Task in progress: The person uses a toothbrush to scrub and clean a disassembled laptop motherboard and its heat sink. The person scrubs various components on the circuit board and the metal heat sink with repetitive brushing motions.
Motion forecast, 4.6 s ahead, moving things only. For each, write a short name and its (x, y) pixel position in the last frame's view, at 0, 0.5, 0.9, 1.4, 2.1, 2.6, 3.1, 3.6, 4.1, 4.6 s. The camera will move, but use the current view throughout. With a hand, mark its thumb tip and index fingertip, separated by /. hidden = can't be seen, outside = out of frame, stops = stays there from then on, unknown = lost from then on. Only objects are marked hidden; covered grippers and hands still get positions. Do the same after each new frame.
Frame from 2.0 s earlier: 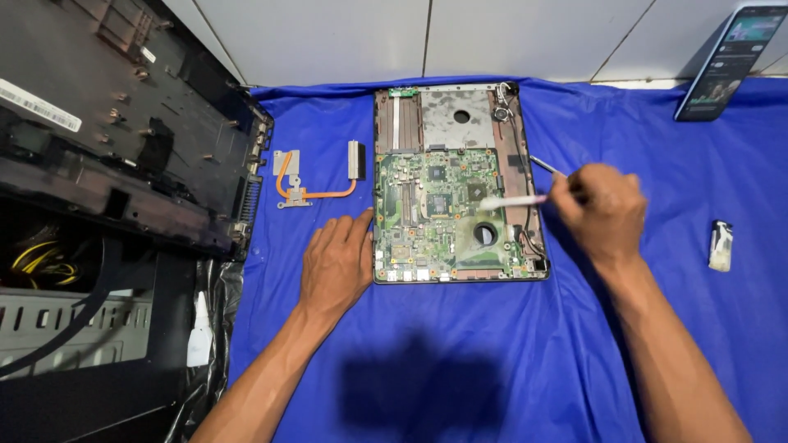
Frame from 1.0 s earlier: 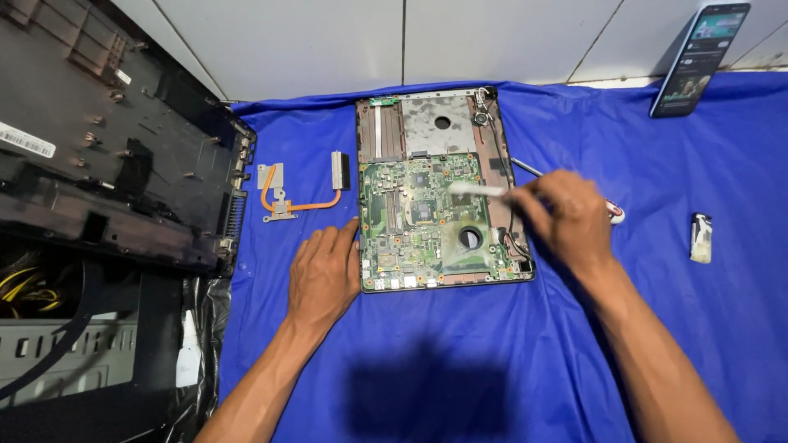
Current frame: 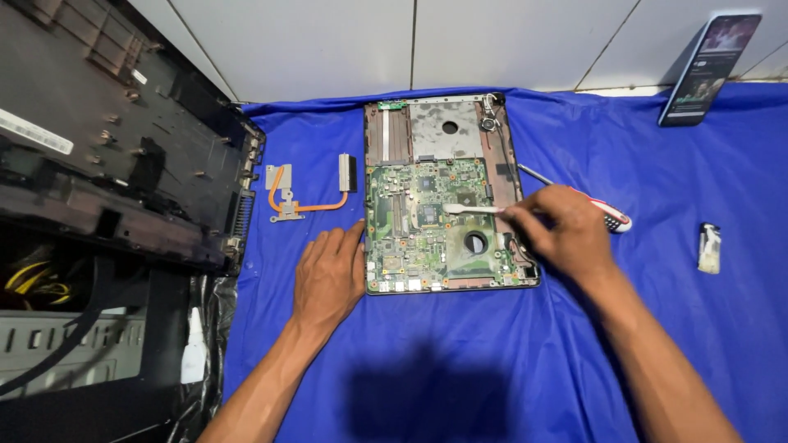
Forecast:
white and pink toothbrush: (492, 210) (510, 192) (493, 204) (505, 186) (497, 194) (459, 226) (457, 207) (497, 185) (484, 208) (478, 195)
heat sink with copper pipe: (310, 207) (310, 207) (310, 207) (310, 207) (310, 207) (310, 207) (310, 207) (293, 192) (389, 209) (380, 204)
left hand: (359, 246)/(363, 225) (360, 244)/(363, 224) (359, 245)/(363, 225) (359, 243)/(362, 224) (351, 246)/(354, 225) (463, 271)/(474, 248) (366, 201)/(364, 173) (338, 192)/(317, 180) (415, 221)/(404, 205) (405, 220)/(401, 183)
right hand: (504, 211)/(517, 211) (526, 200)/(538, 200) (509, 210)/(513, 208) (516, 204)/(519, 204) (516, 223)/(504, 214) (455, 279)/(443, 251) (484, 255)/(470, 221) (522, 217)/(518, 195) (507, 211)/(502, 203) (512, 201)/(503, 189)

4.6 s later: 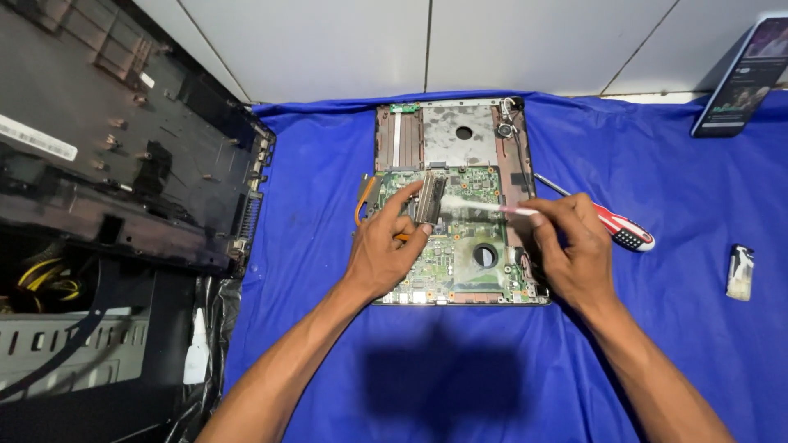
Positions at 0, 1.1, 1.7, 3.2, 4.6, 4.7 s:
white and pink toothbrush: (500, 208) (481, 223) (498, 196) (487, 212) (477, 211) (492, 206)
right hand: (536, 216)/(526, 203) (512, 221)/(500, 216) (531, 208)/(521, 197) (519, 215)/(508, 206) (508, 227)/(495, 208) (524, 216)/(511, 199)

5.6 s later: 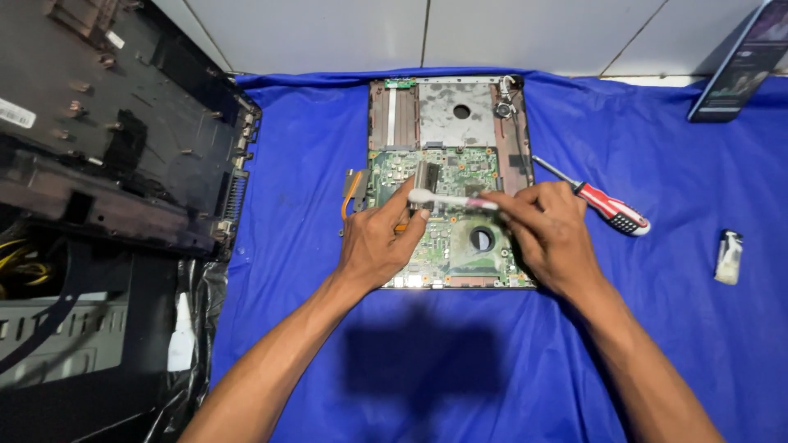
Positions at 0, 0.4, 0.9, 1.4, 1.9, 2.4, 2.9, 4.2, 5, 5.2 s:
white and pink toothbrush: (468, 202) (483, 198) (495, 175) (492, 177) (491, 178) (491, 181) (482, 187) (468, 193) (470, 200) (487, 193)
right hand: (502, 216)/(487, 198) (514, 205)/(498, 188) (532, 193)/(512, 173) (530, 189)/(515, 173) (532, 190)/(511, 176) (531, 193)/(511, 177) (522, 193)/(501, 182) (501, 209)/(486, 192) (507, 208)/(493, 191) (517, 202)/(504, 190)

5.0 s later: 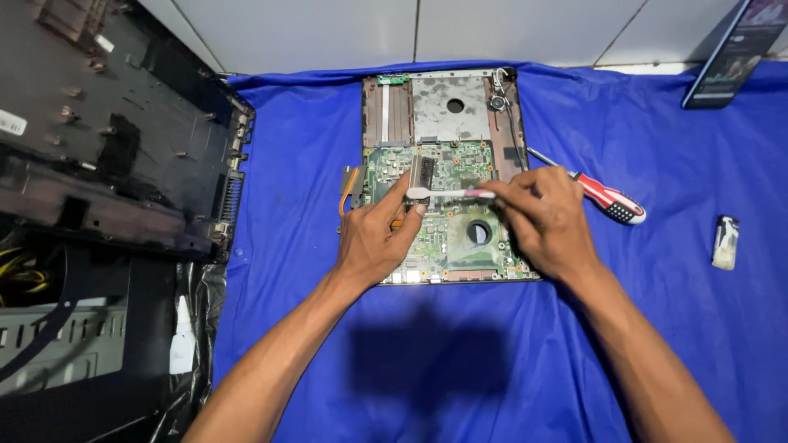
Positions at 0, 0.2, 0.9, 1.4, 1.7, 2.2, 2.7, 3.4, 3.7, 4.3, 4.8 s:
white and pink toothbrush: (465, 193) (481, 185) (480, 185) (468, 192) (475, 189) (465, 192) (459, 197) (483, 186) (480, 186) (484, 174) (479, 170)
right hand: (502, 200)/(488, 184) (512, 194)/(498, 182) (512, 193)/(495, 179) (501, 202)/(484, 187) (506, 197)/(492, 182) (500, 200)/(481, 188) (494, 207)/(479, 191) (511, 194)/(498, 177) (513, 194)/(499, 178) (523, 188)/(499, 172) (518, 191)/(497, 172)

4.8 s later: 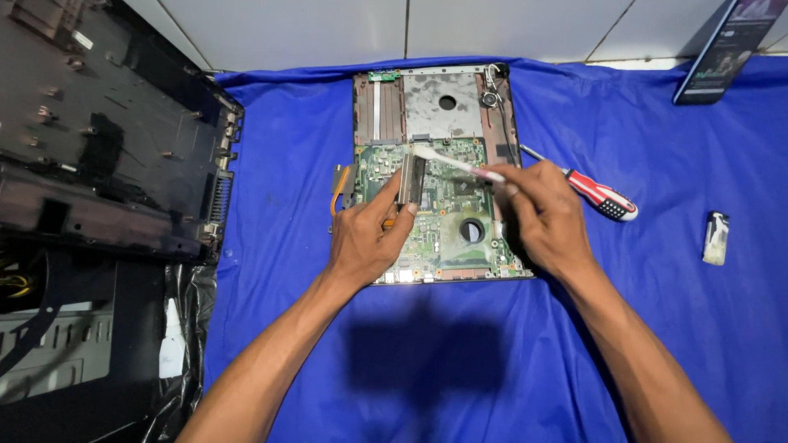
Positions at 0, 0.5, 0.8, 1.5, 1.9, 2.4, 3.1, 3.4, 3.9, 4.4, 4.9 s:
white and pink toothbrush: (473, 169) (493, 152) (472, 174) (472, 186) (490, 171) (485, 184) (472, 191) (470, 190) (474, 180) (476, 171) (481, 179)
right hand: (512, 189)/(491, 170) (532, 178)/(512, 152) (518, 190)/(492, 170) (523, 188)/(498, 174) (536, 179)/(512, 162) (528, 185)/(504, 175) (508, 194)/(489, 182) (512, 189)/(485, 179) (514, 186)/(497, 170) (516, 183)/(496, 166) (521, 187)/(502, 173)

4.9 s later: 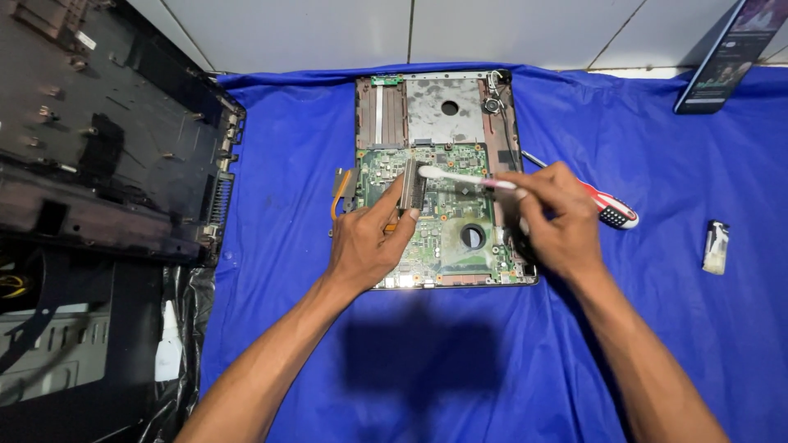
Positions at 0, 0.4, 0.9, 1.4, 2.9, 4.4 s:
white and pink toothbrush: (481, 181) (461, 189) (463, 188) (457, 187) (462, 182) (498, 181)
right hand: (521, 190)/(502, 175) (496, 201)/(479, 182) (500, 201)/(479, 184) (497, 203)/(473, 187) (497, 204)/(481, 184) (515, 187)/(511, 180)

